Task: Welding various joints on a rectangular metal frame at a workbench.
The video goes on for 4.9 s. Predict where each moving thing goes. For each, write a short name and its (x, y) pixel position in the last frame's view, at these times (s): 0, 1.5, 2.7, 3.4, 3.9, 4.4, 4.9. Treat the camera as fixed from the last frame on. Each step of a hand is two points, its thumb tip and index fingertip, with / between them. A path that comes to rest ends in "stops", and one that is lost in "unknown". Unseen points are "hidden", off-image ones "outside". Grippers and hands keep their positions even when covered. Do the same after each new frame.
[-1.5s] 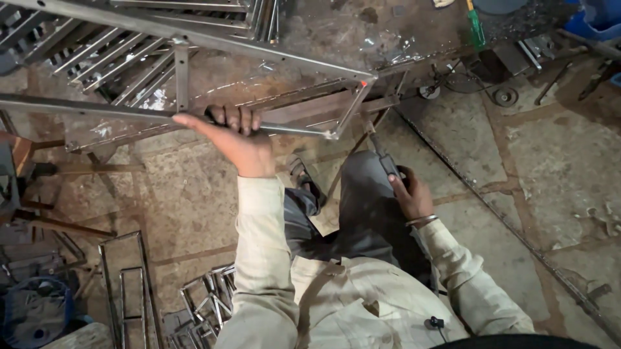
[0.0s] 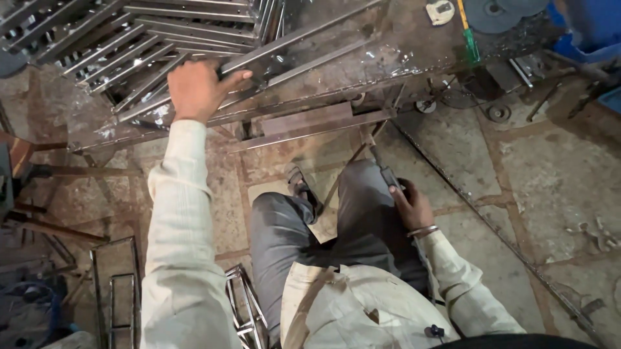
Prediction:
MIG welding torch: (384, 171) (380, 170) (382, 153) (382, 133) (379, 133) (375, 135) (373, 136)
left hand: (252, 78)/(218, 74) (216, 60)/(167, 85) (278, 98)/(271, 95) (375, 132)/(341, 113) (371, 131)/(337, 120) stops
right hand: (393, 188)/(399, 180) (388, 188)/(394, 181) (386, 178)/(397, 170) (385, 159)/(386, 156) (381, 158)/(384, 160) (377, 158)/(379, 157) (376, 159)/(378, 157)

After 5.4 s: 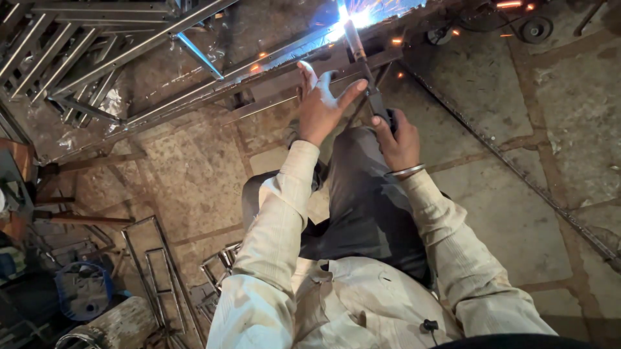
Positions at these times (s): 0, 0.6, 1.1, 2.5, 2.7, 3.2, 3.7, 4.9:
MIG welding torch: (372, 89) (371, 89) (374, 91) (371, 84) (371, 84) (370, 82) (372, 81) (360, 57)
right hand: (374, 117)/(380, 115) (376, 117)/(379, 115) (378, 117)/(376, 121) (374, 115)/(374, 116) (374, 115)/(375, 115) (377, 114)/(376, 113) (375, 113)/(375, 111) (361, 95)/(364, 89)

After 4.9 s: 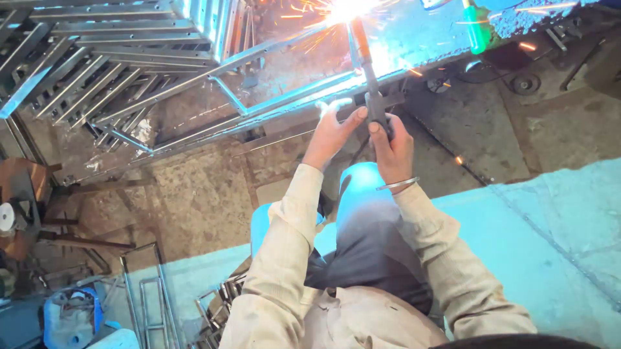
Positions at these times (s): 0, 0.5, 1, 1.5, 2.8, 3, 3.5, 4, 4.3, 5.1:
MIG welding torch: (374, 91) (369, 91) (368, 90) (369, 88) outside (362, 27) (289, 94) (280, 107) (279, 108) (271, 109)
left hand: (364, 112)/(346, 99) (360, 113)/(345, 99) (361, 110)/(347, 101) (362, 111)/(347, 100) (303, 121)/(304, 118) (290, 112)/(299, 104) (313, 92)/(315, 78) (322, 98)/(321, 74) (319, 104)/(327, 75) (250, 133)/(278, 79)
right hand: (373, 123)/(375, 119) (370, 124)/(371, 121) (370, 122)/(370, 120) (371, 122)/(370, 120) outside (385, 24)/(361, 66) (309, 123)/(321, 123) (296, 136)/(305, 114) (296, 140)/(307, 115) (283, 138)/(297, 121)

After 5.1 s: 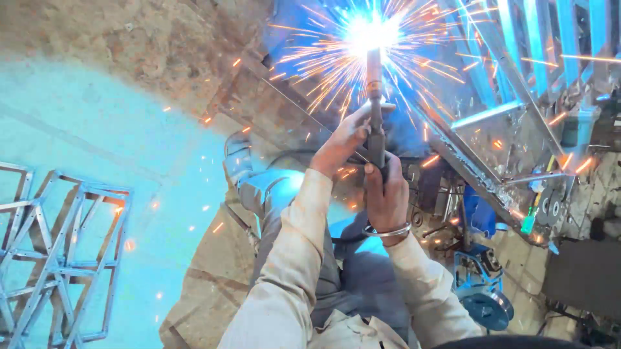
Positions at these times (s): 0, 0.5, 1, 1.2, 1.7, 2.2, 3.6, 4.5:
MIG welding torch: (376, 126) (375, 130) (376, 131) (376, 132) (376, 130) (376, 129) (420, 103) (421, 103)
left hand: (363, 132)/(392, 109) (369, 132)/(392, 111) (381, 132)/(395, 113) (376, 135)/(394, 113) (364, 135)/(397, 112) (361, 133)/(396, 111) (399, 143)/(398, 114) (402, 143)/(404, 118)
right hand: (371, 163)/(374, 153) (370, 168)/(375, 156) (372, 169)/(376, 158) (371, 170)/(377, 157) (372, 167)/(377, 156) (371, 165)/(374, 156) (405, 143)/(409, 137) (407, 142)/(413, 132)

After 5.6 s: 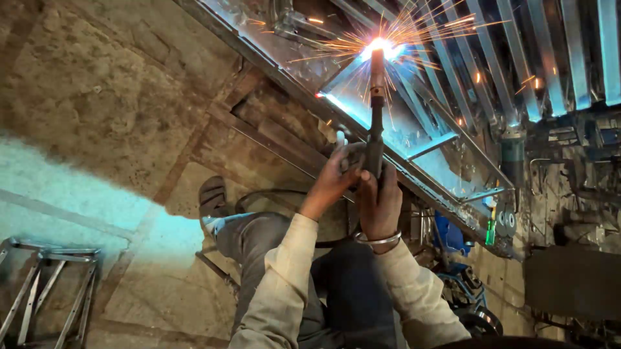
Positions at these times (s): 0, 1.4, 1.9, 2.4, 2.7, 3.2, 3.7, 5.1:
rectangular metal tube frame with crossbars: (428, 144) (428, 144) (428, 144) (428, 144) (428, 144) (428, 144) (383, 139) (519, 243)
MIG welding torch: (376, 134) (520, 244) (447, 311) (414, 283) (405, 288) (397, 287) (384, 284) (398, 275)
left hand: (365, 169)/(364, 146) (349, 159)/(336, 146) (375, 99)/(352, 90) (439, 171)/(457, 149) (432, 156)/(430, 141) (445, 169)/(458, 151) (370, 73)/(365, 69) (533, 194)/(512, 188)
right hand: (365, 171)/(369, 163) (501, 269)/(481, 246) (440, 329)/(433, 325) (414, 308)/(408, 296) (406, 316)/(399, 304) (400, 313)/(392, 300) (386, 311)/(382, 299) (400, 295)/(391, 287)

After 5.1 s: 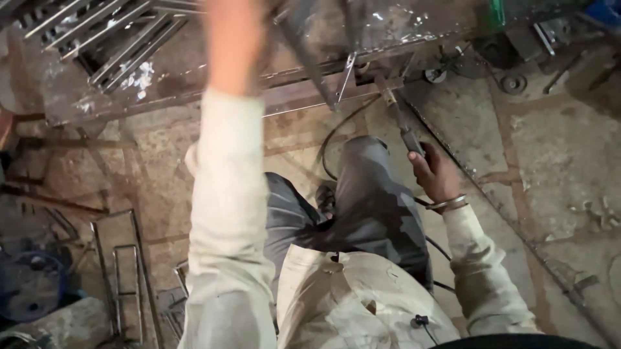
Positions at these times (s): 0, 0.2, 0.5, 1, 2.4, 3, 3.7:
rectangular metal tube frame with crossbars: (315, 34) (396, 65) (494, 104) (488, 136) stops
MIG welding torch: (406, 132) (408, 131) (402, 135) (384, 119) (379, 118) (379, 122) (380, 123)
right hand: (410, 153)/(416, 147) (410, 149)/(414, 146) (410, 150)/(414, 152) (392, 144)/(401, 149) (383, 148)/(400, 141) (379, 146)/(396, 146) (381, 148)/(398, 137)

